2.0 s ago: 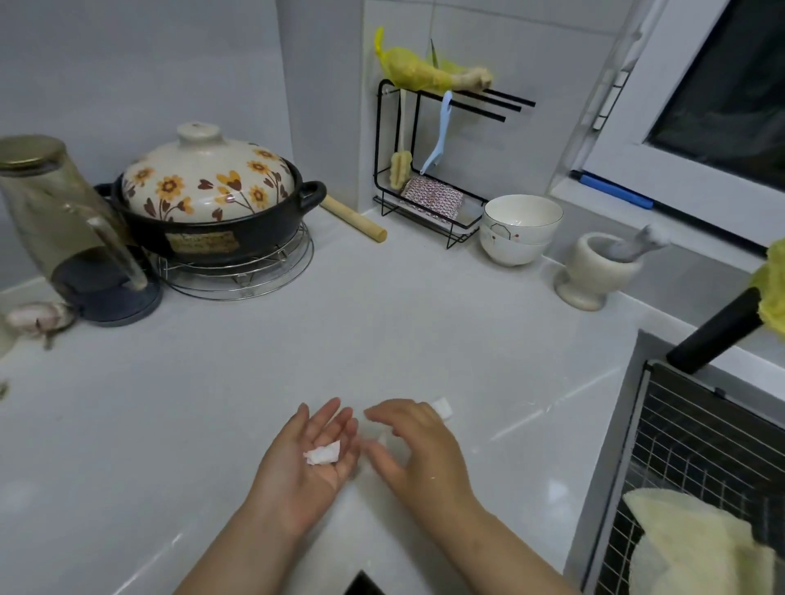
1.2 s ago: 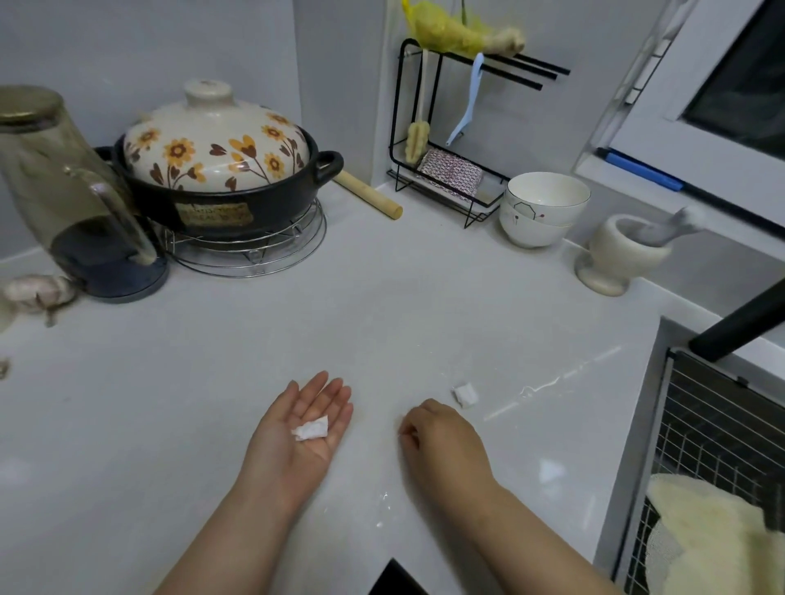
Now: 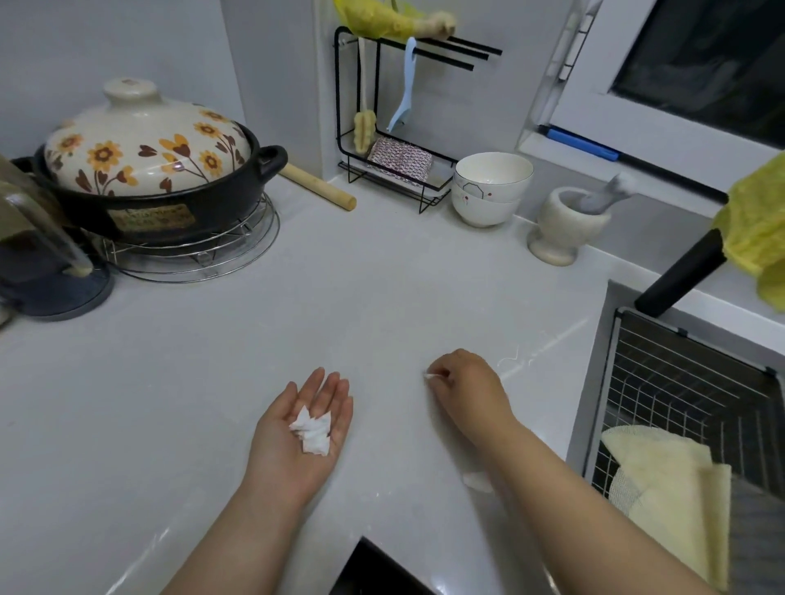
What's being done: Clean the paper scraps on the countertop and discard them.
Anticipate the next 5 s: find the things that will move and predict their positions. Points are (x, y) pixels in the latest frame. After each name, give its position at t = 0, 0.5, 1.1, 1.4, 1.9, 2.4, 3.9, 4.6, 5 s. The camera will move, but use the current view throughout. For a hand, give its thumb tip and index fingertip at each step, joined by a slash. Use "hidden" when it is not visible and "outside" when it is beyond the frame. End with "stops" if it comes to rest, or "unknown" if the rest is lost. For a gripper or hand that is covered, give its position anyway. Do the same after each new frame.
bunch of white paper scraps: (340, 430) (367, 431) (577, 524) outside outside outside hidden outside hidden
white paper scrap: (478, 482) (495, 472) hidden hidden hidden hidden hidden hidden hidden
right hand: (436, 364)/(427, 363) (499, 456)/(489, 462) (593, 556)/(563, 535) outside outside outside unknown

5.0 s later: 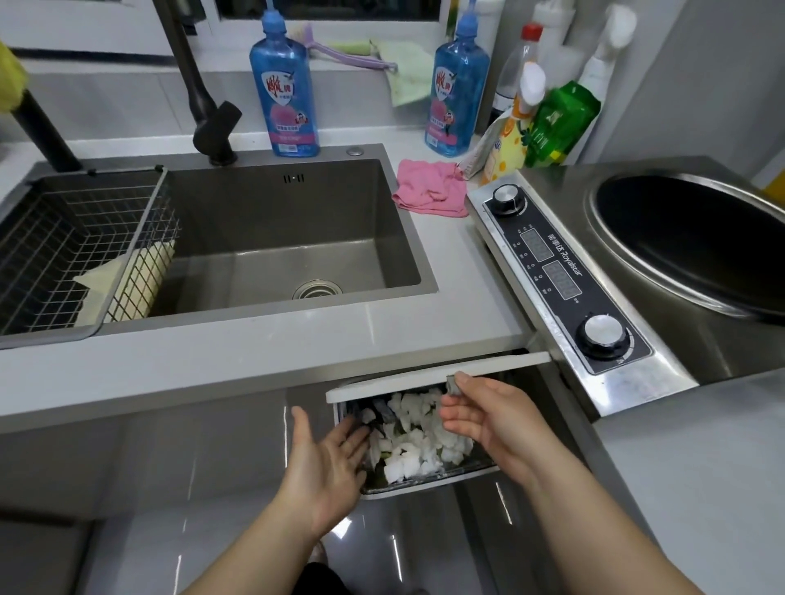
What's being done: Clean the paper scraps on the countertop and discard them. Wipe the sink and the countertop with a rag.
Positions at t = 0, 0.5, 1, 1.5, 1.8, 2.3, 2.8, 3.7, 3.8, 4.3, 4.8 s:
white trash bin lid: (438, 375) (442, 420) (436, 425) (431, 411) stops
pink rag: (430, 186) (430, 186) (430, 186) (430, 186) (430, 186) (430, 184) (417, 171) (277, 157) (289, 161) (401, 159) (425, 209)
blue dish soap pump bottle: (285, 94) (285, 94) (285, 94) (285, 94) (285, 94) (285, 94) (288, 97) (279, 76) (279, 75) (289, 94) (284, 86)
left hand: (299, 400)/(360, 413) (344, 445)/(347, 436) (348, 454)/(333, 447) (313, 347)/(314, 345) (274, 251)/(277, 258) (271, 81)/(269, 59) (286, 5)/(287, 8) outside outside (276, 2)/(275, 8) (315, 116)/(318, 99)
right hand: (449, 374)/(447, 389) (459, 462)/(456, 474) (449, 482)/(449, 498) (428, 387)/(425, 389) (399, 267)/(392, 259) (394, 186)/(421, 169) (385, 170)/(395, 153) (272, 170)/(258, 150) (292, 170)/(279, 156) (395, 168)/(390, 159) (388, 201)/(411, 189)

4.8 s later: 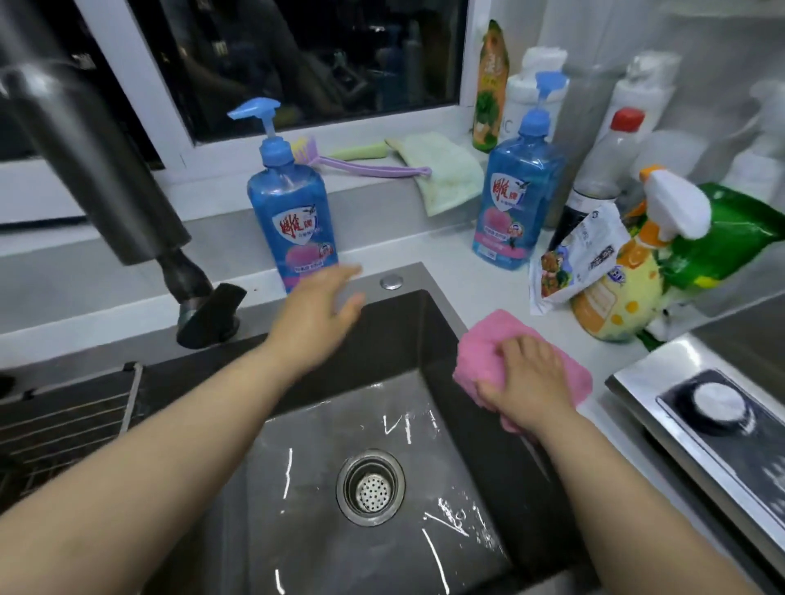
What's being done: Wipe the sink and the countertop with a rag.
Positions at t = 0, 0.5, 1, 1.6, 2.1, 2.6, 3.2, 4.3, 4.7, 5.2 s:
pink rag: (520, 366) (614, 483) outside outside outside outside outside outside outside outside
left hand: (364, 290)/(360, 258) outside outside outside outside outside unknown
right hand: (476, 375)/(495, 341) (588, 500)/(589, 473) outside outside outside outside outside unknown

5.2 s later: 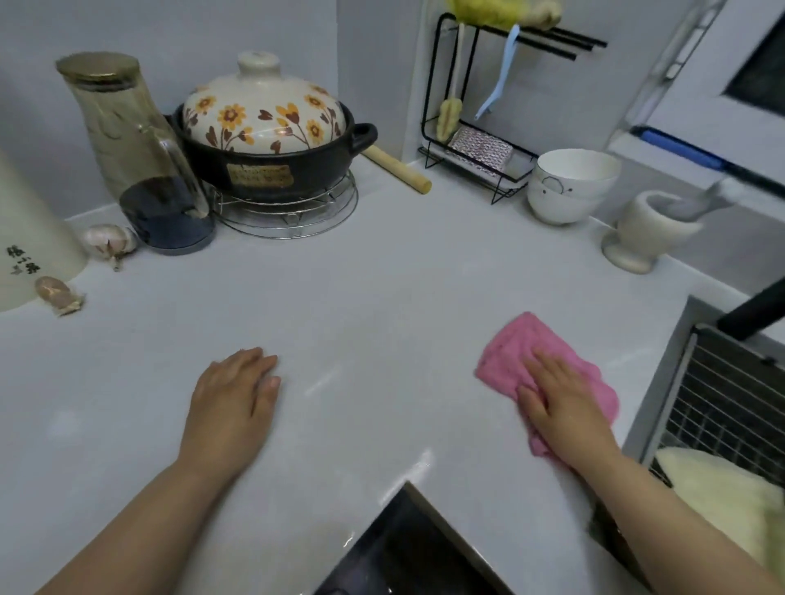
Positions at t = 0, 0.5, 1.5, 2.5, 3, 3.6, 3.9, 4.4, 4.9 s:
pink rag: (545, 378) (607, 393) (585, 336) (556, 441) (571, 430) (628, 351) (535, 446) (575, 346) (665, 315)
left hand: (276, 376)/(269, 363) (481, 355)/(468, 334) (477, 346)/(461, 336) (477, 331)/(476, 313) (470, 331)/(474, 321) (488, 338)/(467, 324) (492, 335)/(468, 317) (481, 338)/(461, 331) (577, 351)/(573, 343)
right hand: (504, 376)/(511, 348) (571, 378)/(577, 349) (565, 337)/(555, 335) (516, 467)/(506, 442) (612, 380)/(637, 343) (604, 327)/(616, 303) (520, 437)/(495, 410) (544, 332)/(549, 301) (674, 297)/(673, 288)

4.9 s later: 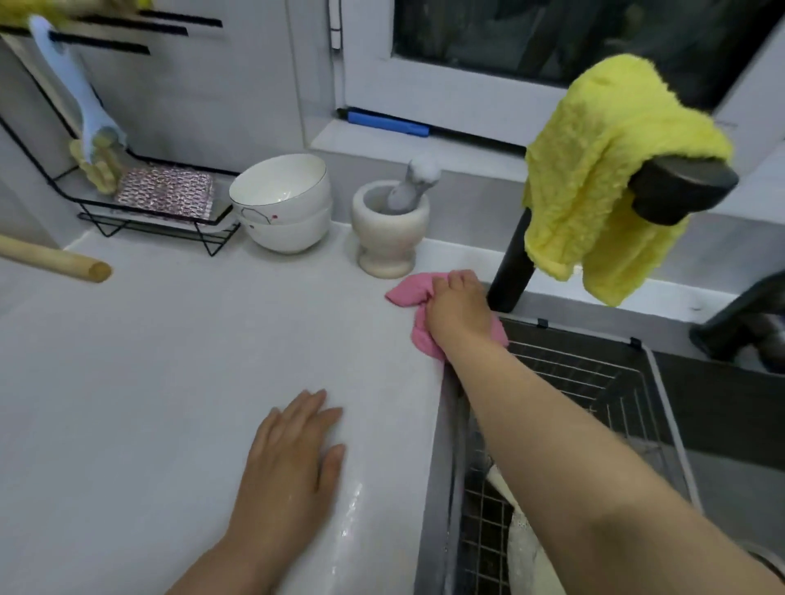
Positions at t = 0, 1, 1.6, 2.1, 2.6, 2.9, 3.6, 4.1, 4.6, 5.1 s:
pink rag: (442, 312) (615, 312) (624, 311) (668, 327) (666, 326) (701, 353) (400, 370) (342, 578) outside outside
left hand: (336, 445)/(340, 420) (482, 384)/(446, 350) (490, 400)/(445, 361) (484, 398)/(444, 360) (485, 397)/(443, 360) (490, 397)/(447, 356) (274, 486)/(276, 440) (290, 537)/(308, 482) outside outside
right hand: (439, 291)/(439, 276) (587, 322)/(568, 310) (588, 312)/(575, 297) (653, 318)/(643, 329) (652, 323)/(636, 322) (689, 373)/(679, 343) (376, 394)/(390, 340) outside/(264, 556) outside outside

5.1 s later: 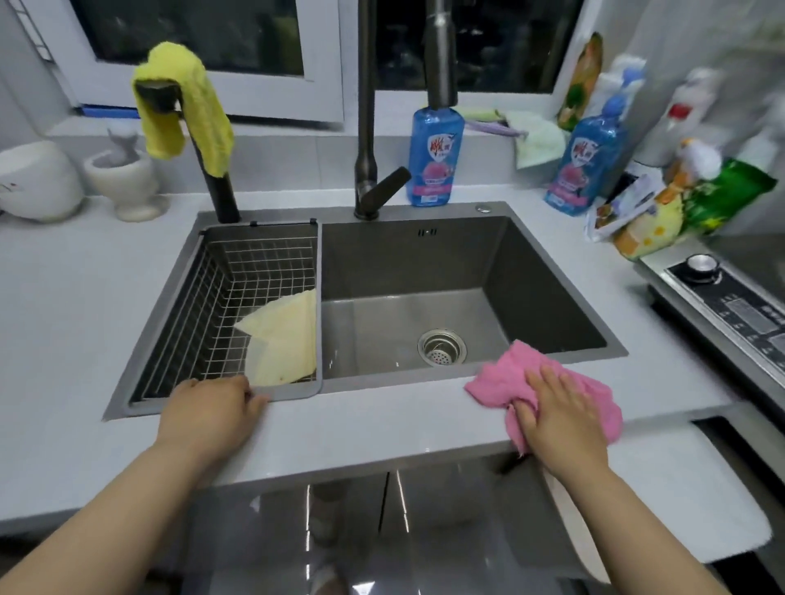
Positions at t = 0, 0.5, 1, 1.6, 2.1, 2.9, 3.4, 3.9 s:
pink rag: (543, 393) (609, 355) (591, 284) (558, 233) (455, 207) (508, 211) (563, 252) (583, 287)
blue dish soap pump bottle: (434, 155) (434, 155) (434, 155) (422, 156) (410, 150) (412, 151) (422, 142) (422, 142)
left hand: (270, 376)/(257, 388) (410, 297)/(407, 294) (463, 176)/(453, 149) (451, 96)/(428, 93) (436, 88)/(419, 83) (434, 89)/(412, 88) (456, 132)/(433, 99) (532, 277)/(499, 262)
right hand: (513, 386)/(523, 357) (584, 333)/(580, 336) (565, 269)/(584, 256) (533, 221)/(546, 210) (431, 203)/(438, 186) (509, 217)/(502, 212) (562, 246)/(558, 248) (547, 277)/(560, 259)

